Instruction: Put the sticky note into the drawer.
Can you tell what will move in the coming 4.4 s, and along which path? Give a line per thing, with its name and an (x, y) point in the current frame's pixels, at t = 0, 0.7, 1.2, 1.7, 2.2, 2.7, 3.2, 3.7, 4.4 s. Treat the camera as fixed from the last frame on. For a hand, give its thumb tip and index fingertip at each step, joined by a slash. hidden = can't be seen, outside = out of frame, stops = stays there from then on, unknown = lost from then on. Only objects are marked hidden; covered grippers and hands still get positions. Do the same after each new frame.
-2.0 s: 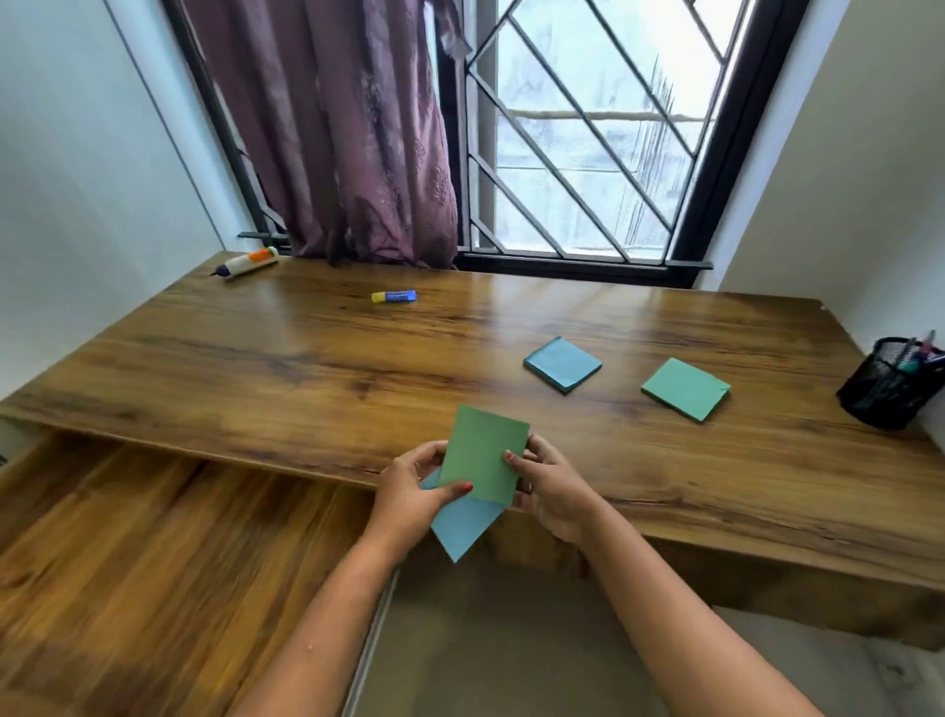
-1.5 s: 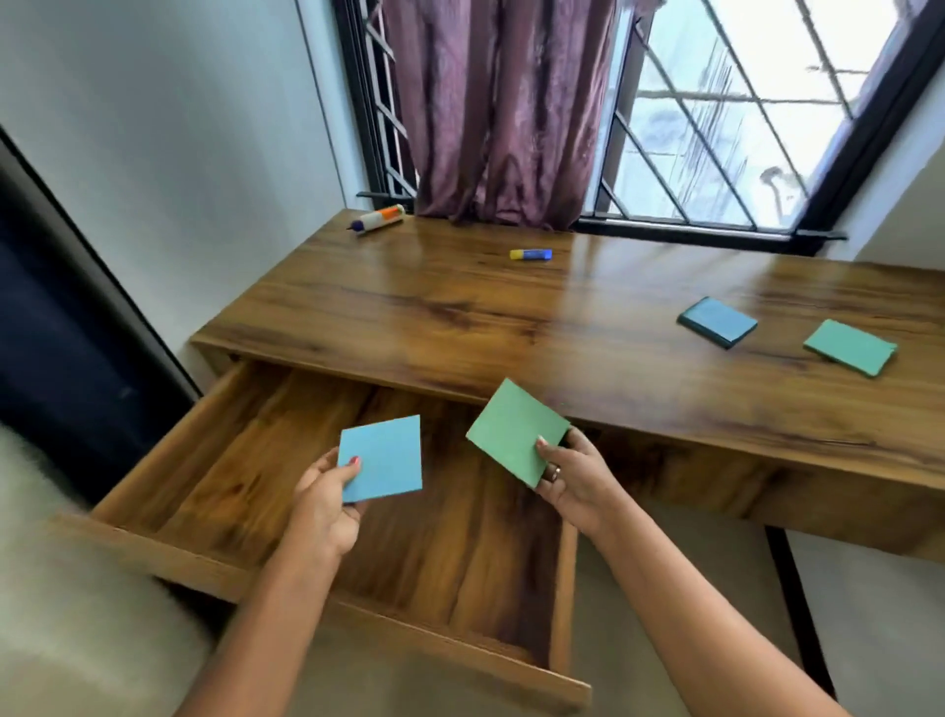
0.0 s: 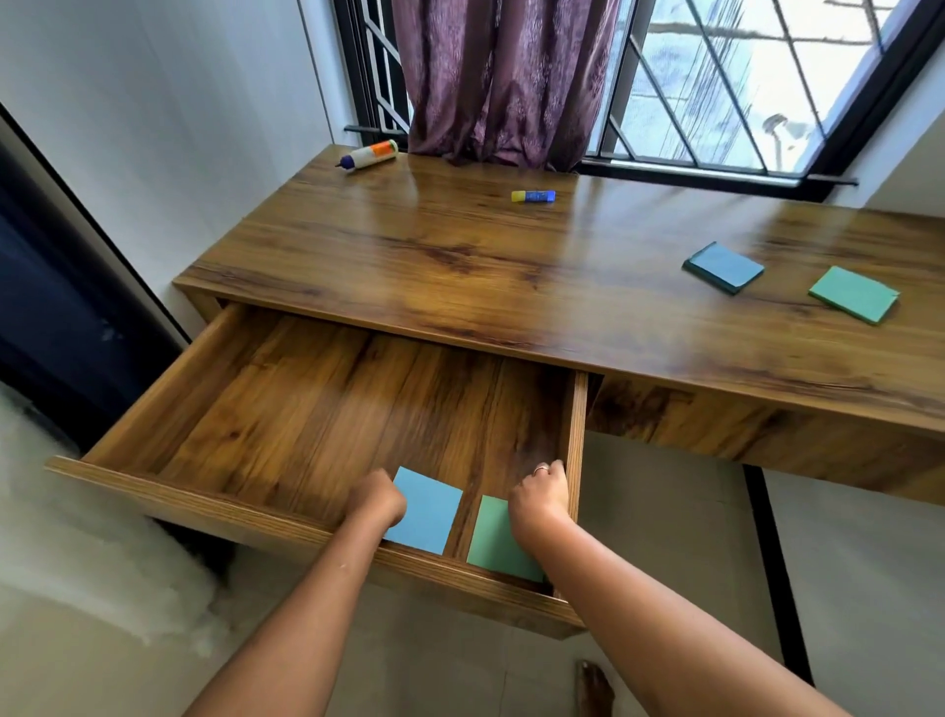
green sticky note pad: (502, 540) (530, 507) stops
green sticky note pad: (853, 293) (853, 293) (853, 293) (853, 293) (840, 298) (854, 286) (848, 281) (722, 313) (511, 476)
blue sticky note pad: (723, 266) (723, 266) (723, 266) (723, 266) (737, 274) (763, 261) (755, 273) (617, 307) (404, 430)
left hand: (385, 498)/(387, 489) (442, 442)/(442, 424) (749, 320)/(743, 315) (746, 267)/(739, 258) (730, 289)/(715, 242) (744, 260)/(736, 254) (730, 278)/(722, 281) (588, 322)/(589, 321) (387, 447)/(391, 434)
right hand: (522, 507)/(531, 476) (540, 478)/(530, 461) (829, 344)/(826, 335) (892, 298)/(891, 293) (845, 300)/(877, 283) (861, 287)/(884, 270) (872, 289)/(868, 273) (757, 316)/(750, 306) (534, 445)/(509, 431)

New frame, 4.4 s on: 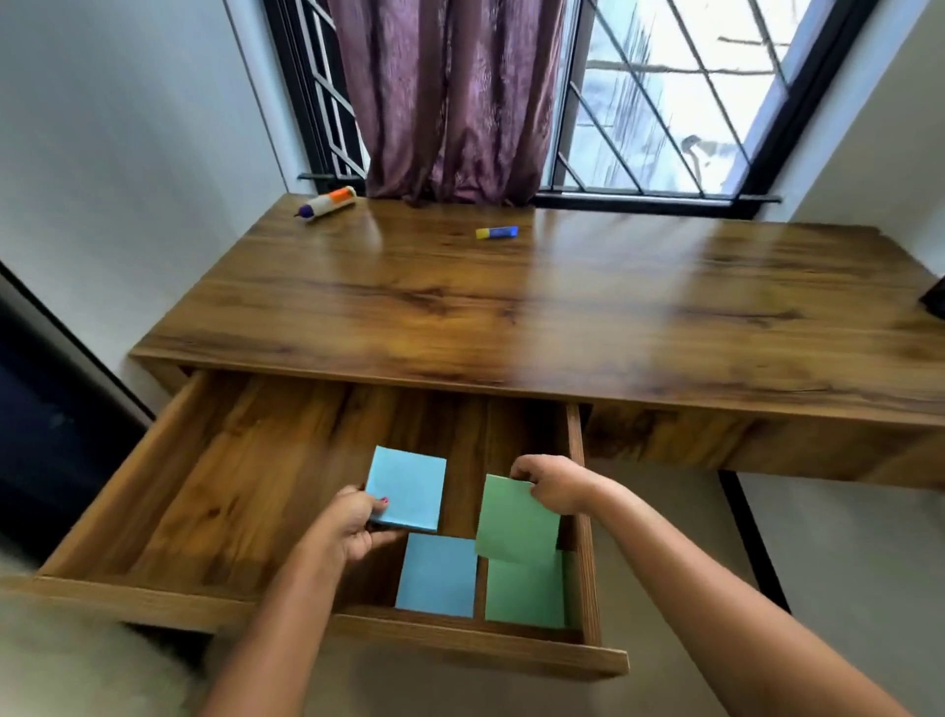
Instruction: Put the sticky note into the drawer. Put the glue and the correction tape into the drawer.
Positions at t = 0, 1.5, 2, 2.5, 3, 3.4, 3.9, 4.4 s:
green sticky note pad: (518, 520) (511, 589) stops
blue sticky note pad: (405, 488) (435, 543) (437, 573) (435, 577) (420, 555) stops
blue glue stick with yellow cap: (498, 232) (498, 232) (498, 232) (498, 232) (498, 232) (498, 232) (493, 234) (428, 230)
left hand: (388, 509)/(389, 493) (408, 562)/(409, 541) (398, 573)/(400, 561) (399, 572)/(398, 563) (400, 344)/(401, 337) (409, 246)/(411, 237) (423, 261)/(422, 237) (392, 257)/(386, 230)
right hand: (538, 486)/(510, 473) (483, 522)/(470, 503) (476, 544)/(471, 533) (465, 539)/(462, 524) (443, 337)/(439, 332) (499, 269)/(495, 255) (503, 238)/(497, 216) (422, 233)/(433, 233)

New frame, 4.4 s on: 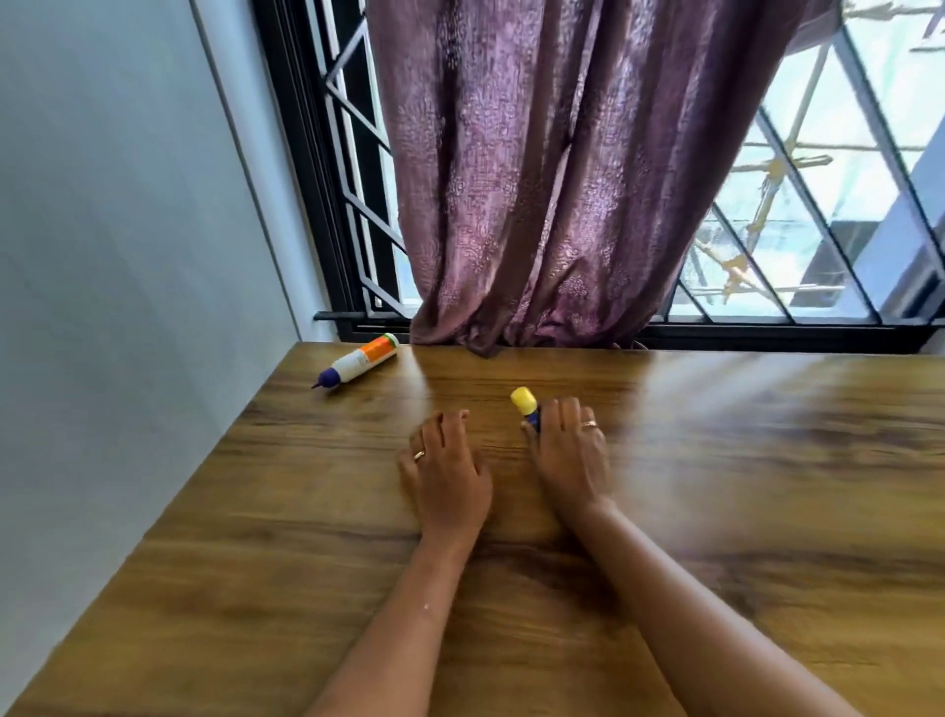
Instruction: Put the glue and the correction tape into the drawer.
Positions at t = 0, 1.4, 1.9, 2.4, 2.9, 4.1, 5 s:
white and orange glue bottle: (357, 362) (337, 433) outside outside outside outside outside
blue glue stick with yellow cap: (532, 414) (434, 489) outside outside outside outside outside
left hand: (475, 463)/(464, 420) (326, 447)/(311, 432) (196, 709)/outside outside outside outside outside
right hand: (527, 424)/(541, 420) (431, 493)/(445, 474) (488, 705)/outside outside outside outside outside

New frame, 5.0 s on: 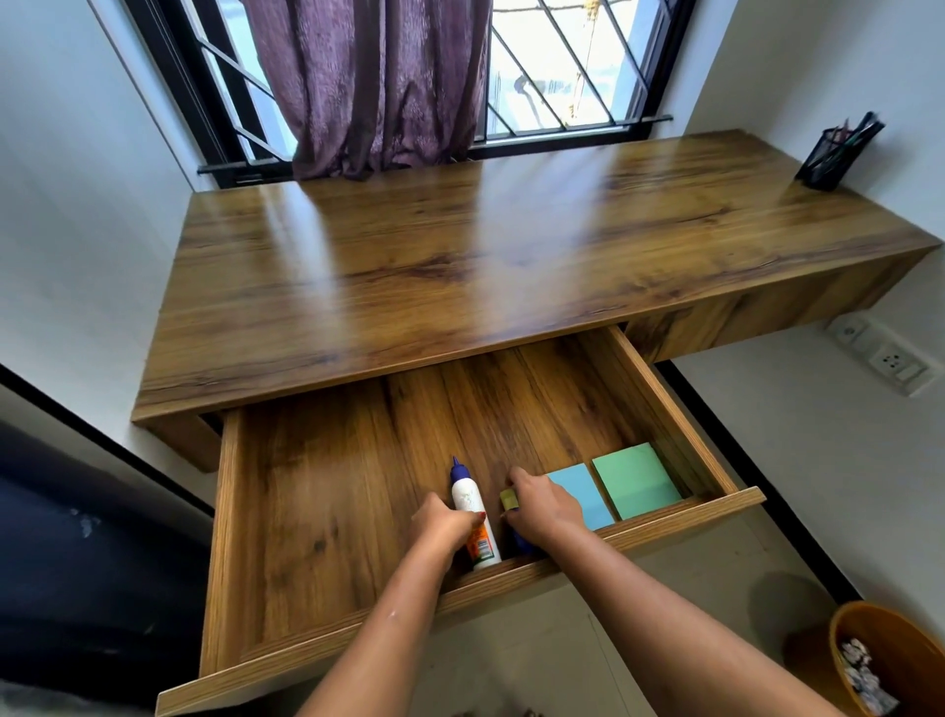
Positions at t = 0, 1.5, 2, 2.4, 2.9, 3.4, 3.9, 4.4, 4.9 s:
left hand: (483, 511)/(448, 506) (832, 609)/(872, 551) outside outside outside outside outside outside outside
right hand: (504, 507)/(508, 475) (831, 626)/(846, 589) outside outside outside outside outside outside outside

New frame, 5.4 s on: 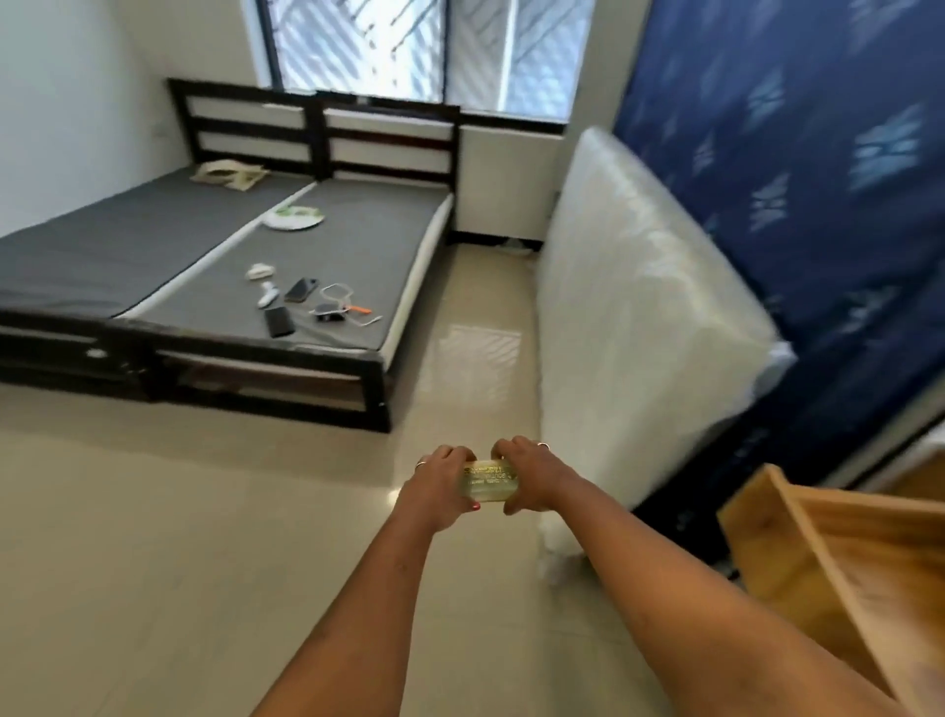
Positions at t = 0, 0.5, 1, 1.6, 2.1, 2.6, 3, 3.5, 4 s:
translucent yellow-green correction tape case: (490, 479) (868, 535) outside (885, 644) (863, 647) (870, 646) outside outside outside
left hand: (479, 506)/(472, 459) (890, 552)/(915, 508) outside (882, 608)/(927, 602) (852, 605)/(898, 610) (837, 595)/(889, 607) outside outside outside
right hand: (505, 510)/(494, 457) (905, 580)/(929, 526) outside (922, 673)/outside (893, 674)/(932, 680) (909, 695)/outside outside outside outside

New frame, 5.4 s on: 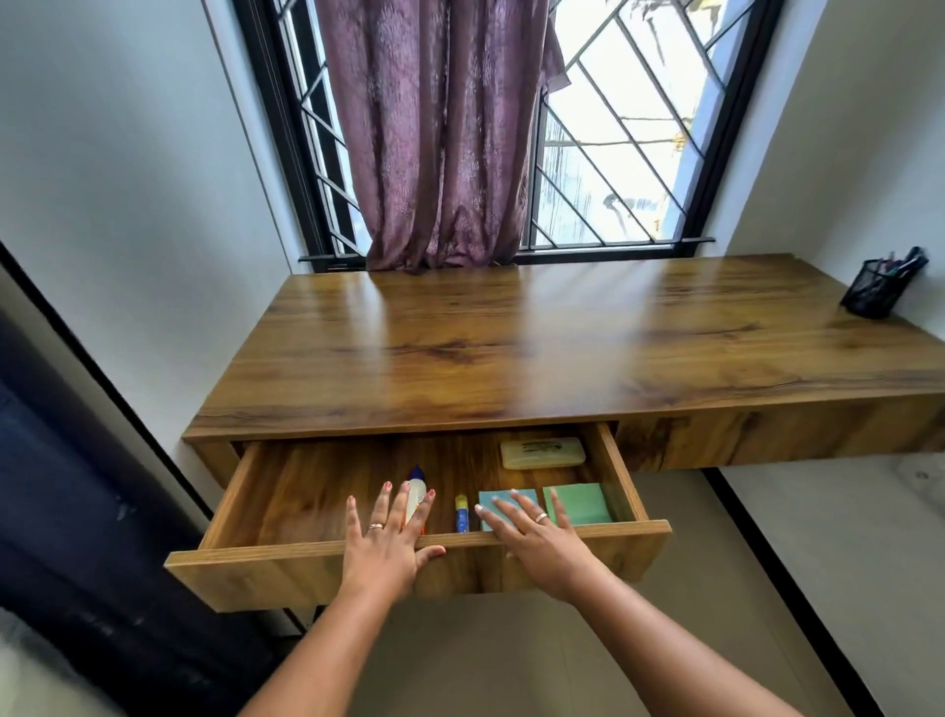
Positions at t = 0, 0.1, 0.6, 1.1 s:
wooden desk drawer: (421, 503) (420, 488) (428, 453) (431, 446)
left hand: (442, 549)/(430, 485) (451, 511)/(430, 460) (442, 437)/(440, 389) (452, 420)/(457, 376)
right hand: (519, 536)/(482, 493) (530, 512)/(509, 455) (581, 424)/(568, 379) (582, 427)/(568, 382)

